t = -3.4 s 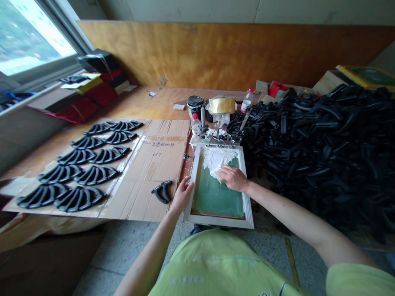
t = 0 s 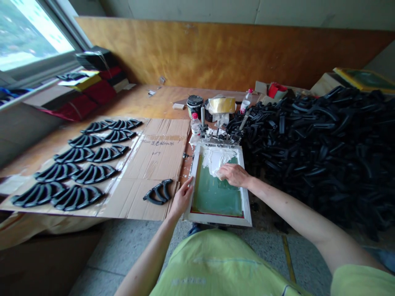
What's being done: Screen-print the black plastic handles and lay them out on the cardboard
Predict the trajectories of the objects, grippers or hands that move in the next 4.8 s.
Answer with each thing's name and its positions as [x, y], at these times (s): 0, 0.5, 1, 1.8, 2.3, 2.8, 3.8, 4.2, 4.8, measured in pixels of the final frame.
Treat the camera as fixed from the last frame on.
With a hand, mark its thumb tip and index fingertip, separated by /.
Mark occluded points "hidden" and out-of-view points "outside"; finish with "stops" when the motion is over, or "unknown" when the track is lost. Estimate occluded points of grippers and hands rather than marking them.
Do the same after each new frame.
screen-printing frame: [218, 184] [219, 185] [234, 141] [233, 145] [233, 145] [224, 175] [218, 183] [223, 178] [237, 142]
small wooden squeegee: [220, 172] [220, 154] [227, 130] [227, 130] [227, 130] [227, 130] [219, 170] [223, 130] [223, 130]
black plastic handle: hidden hidden [221, 169] [145, 207] [144, 202] stops
black plastic handle: hidden hidden hidden hidden [225, 169] hidden hidden hidden [203, 179]
left hand: [193, 186]/[192, 178] [192, 185]/[192, 177] [178, 139]/[189, 139] [149, 204]/[150, 212] [167, 166]/[169, 168] [180, 161]/[190, 163] [193, 183]/[192, 179] [184, 169]/[190, 168] [203, 179]/[207, 182]
right hand: [225, 173]/[220, 175] [219, 160]/[215, 152] [234, 163]/[235, 158] [251, 173]/[247, 171] [225, 172]/[224, 169] [248, 154]/[246, 148] [222, 172]/[217, 173] [233, 140]/[231, 130] [212, 185]/[210, 182]

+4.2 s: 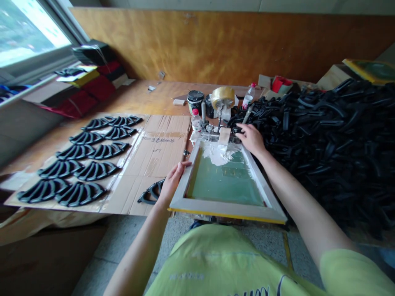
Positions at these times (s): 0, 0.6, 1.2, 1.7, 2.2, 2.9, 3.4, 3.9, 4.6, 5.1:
screen-printing frame: [223, 177] [238, 141] [238, 141] [238, 141] [224, 170] [218, 181] [220, 183] [235, 148] [230, 131] [230, 131]
small wooden squeegee: [225, 136] [225, 136] [225, 136] [225, 136] [225, 136] [219, 169] [220, 158] [221, 127] stops
black plastic handle: hidden [202, 178] [140, 207] [139, 205] [139, 205] [139, 205] [139, 205] [139, 205] [139, 205] hidden
black plastic handle: hidden hidden hidden [219, 167] hidden hidden hidden [222, 167] [154, 210] hidden
left hand: [184, 168]/[190, 166] [203, 178]/[207, 180] [143, 205]/[153, 209] [165, 175]/[168, 180] [174, 155]/[189, 157] [192, 184]/[192, 178] [192, 183]/[190, 177] [176, 139]/[188, 142] [147, 209]/[159, 213] [136, 207]/[145, 218]
right hand: [234, 137]/[232, 127] [213, 183]/[210, 180] [258, 170]/[252, 170] [225, 170]/[221, 168] unknown

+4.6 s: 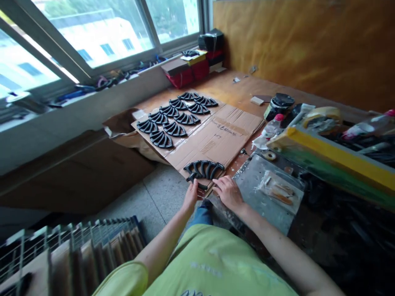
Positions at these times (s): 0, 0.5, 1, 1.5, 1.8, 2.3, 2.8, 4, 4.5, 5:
bunch of black plastic handles: hidden [198, 167] [199, 159] [200, 156] [210, 136] [231, 110] [226, 106] stops
left hand: [198, 178]/[202, 187] [187, 170]/[188, 182] [195, 165]/[193, 161] [200, 167]/[200, 161] [210, 145]/[210, 140] [229, 116]/[230, 114] [225, 112]/[225, 111] [226, 110]/[224, 109] [225, 118]/[225, 113] [209, 156]/[207, 154]
right hand: [213, 188]/[212, 181] [204, 175]/[206, 172] [204, 170]/[205, 167] [203, 167]/[204, 164] [212, 145]/[213, 144] [230, 117]/[232, 117] [227, 112]/[228, 112] [228, 111]/[228, 110] [228, 118]/[228, 116] [255, 169]/[252, 166]

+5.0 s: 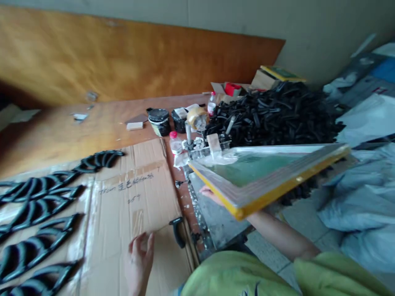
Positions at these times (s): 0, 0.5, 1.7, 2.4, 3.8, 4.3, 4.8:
screen-printing frame: [256, 171] [256, 171] [286, 193] [242, 201] [278, 166] stops
small wooden squeegee: [214, 145] [214, 145] [214, 145] [224, 173] [235, 147] stops
black plastic handle: hidden hidden hidden hidden [227, 178] [159, 243] [174, 238]
left hand: [151, 236]/[145, 235] [182, 234]/[176, 244] [198, 198]/[202, 190] [209, 211]/[201, 205] [217, 188]/[217, 186] [165, 240]/[170, 245] [174, 229]/[176, 240]
right hand: [204, 193]/[199, 192] [273, 182]/[273, 184] unknown

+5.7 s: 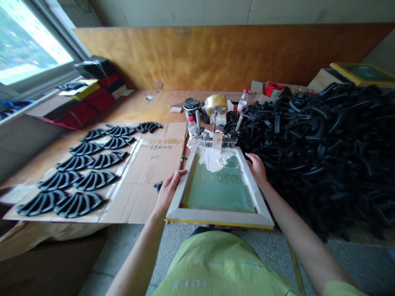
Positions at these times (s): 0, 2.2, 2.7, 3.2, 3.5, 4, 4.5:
screen-printing frame: [218, 185] [221, 151] [221, 151] [219, 181] [215, 186] stops
small wooden squeegee: [217, 141] [217, 141] [217, 141] [217, 141] [216, 150] [216, 168] [216, 144]
left hand: [180, 173]/[186, 172] [154, 192]/[157, 198] [165, 166]/[169, 169] [177, 167]/[186, 166] [191, 184]/[189, 177] [190, 184]/[190, 178] [183, 177]/[187, 173]
right hand: [242, 157]/[240, 149] [252, 174]/[253, 175] [234, 173]/[228, 170] [244, 156]/[241, 148] [218, 154]/[216, 149] [222, 171]/[218, 173] [220, 148]/[216, 137]

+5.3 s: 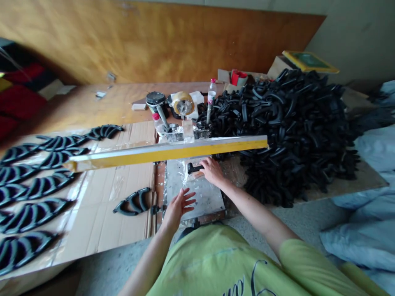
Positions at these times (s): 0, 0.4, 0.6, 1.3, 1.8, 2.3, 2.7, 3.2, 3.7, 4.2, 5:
screen-printing frame: [179, 152] [179, 152] [179, 152] [179, 152] [188, 147] [195, 180] [195, 184] [196, 186] [199, 175] [209, 136] [209, 136]
small wooden squeegee: [188, 130] [188, 130] [188, 130] [188, 130] [188, 130] [188, 130] [191, 154] [193, 168] [187, 130] stops
black plastic handle: [137, 201] [137, 201] [137, 201] [137, 201] [137, 201] [137, 201] [137, 201] [137, 201] [137, 201] [137, 201] [127, 202]
black plastic handle: [125, 209] [125, 209] [125, 209] [125, 209] [125, 209] [125, 209] [125, 209] [125, 209] [125, 209] [125, 209] [117, 210]
black plastic handle: [194, 168] [177, 181] [130, 206] [107, 220] [107, 220] [107, 220] [107, 220] [107, 220] [107, 220] [107, 220] [98, 221]
black plastic handle: hidden hidden hidden [206, 164] [192, 169] hidden hidden hidden hidden [185, 172] [101, 225]
left hand: [185, 190]/[190, 189] [175, 184]/[181, 186] [136, 204]/[144, 204] [127, 195]/[129, 203] [125, 148]/[142, 151] [143, 174]/[155, 173] [166, 188]/[165, 182] [165, 188]/[164, 182] [139, 169]/[152, 166] [175, 182]/[183, 182] [104, 224]/[113, 230]
right hand: [200, 170]/[198, 166] [189, 195]/[184, 194] [231, 190]/[224, 189] [208, 169]/[206, 163] [196, 172]/[191, 168] [217, 146]/[214, 139] [194, 157]/[191, 158] [198, 167]/[192, 170] [209, 132]/[206, 128] [194, 175]/[193, 174] [133, 208]/[135, 198]

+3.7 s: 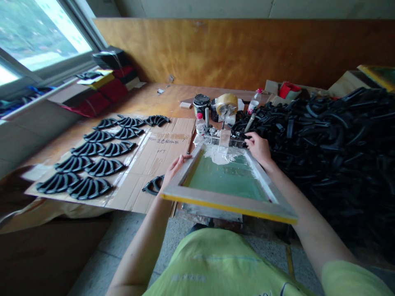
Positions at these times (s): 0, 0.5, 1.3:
screen-printing frame: [226, 178] [244, 145] [244, 145]
black plastic handle: [148, 190] [148, 190] [139, 188]
black plastic handle: hidden [214, 172] [139, 192]
left hand: [184, 157]/[191, 158] [206, 178]/[210, 180] [141, 191]/[145, 199]
right hand: [246, 141]/[244, 136] [221, 177]/[220, 176] [163, 188]/[166, 180]

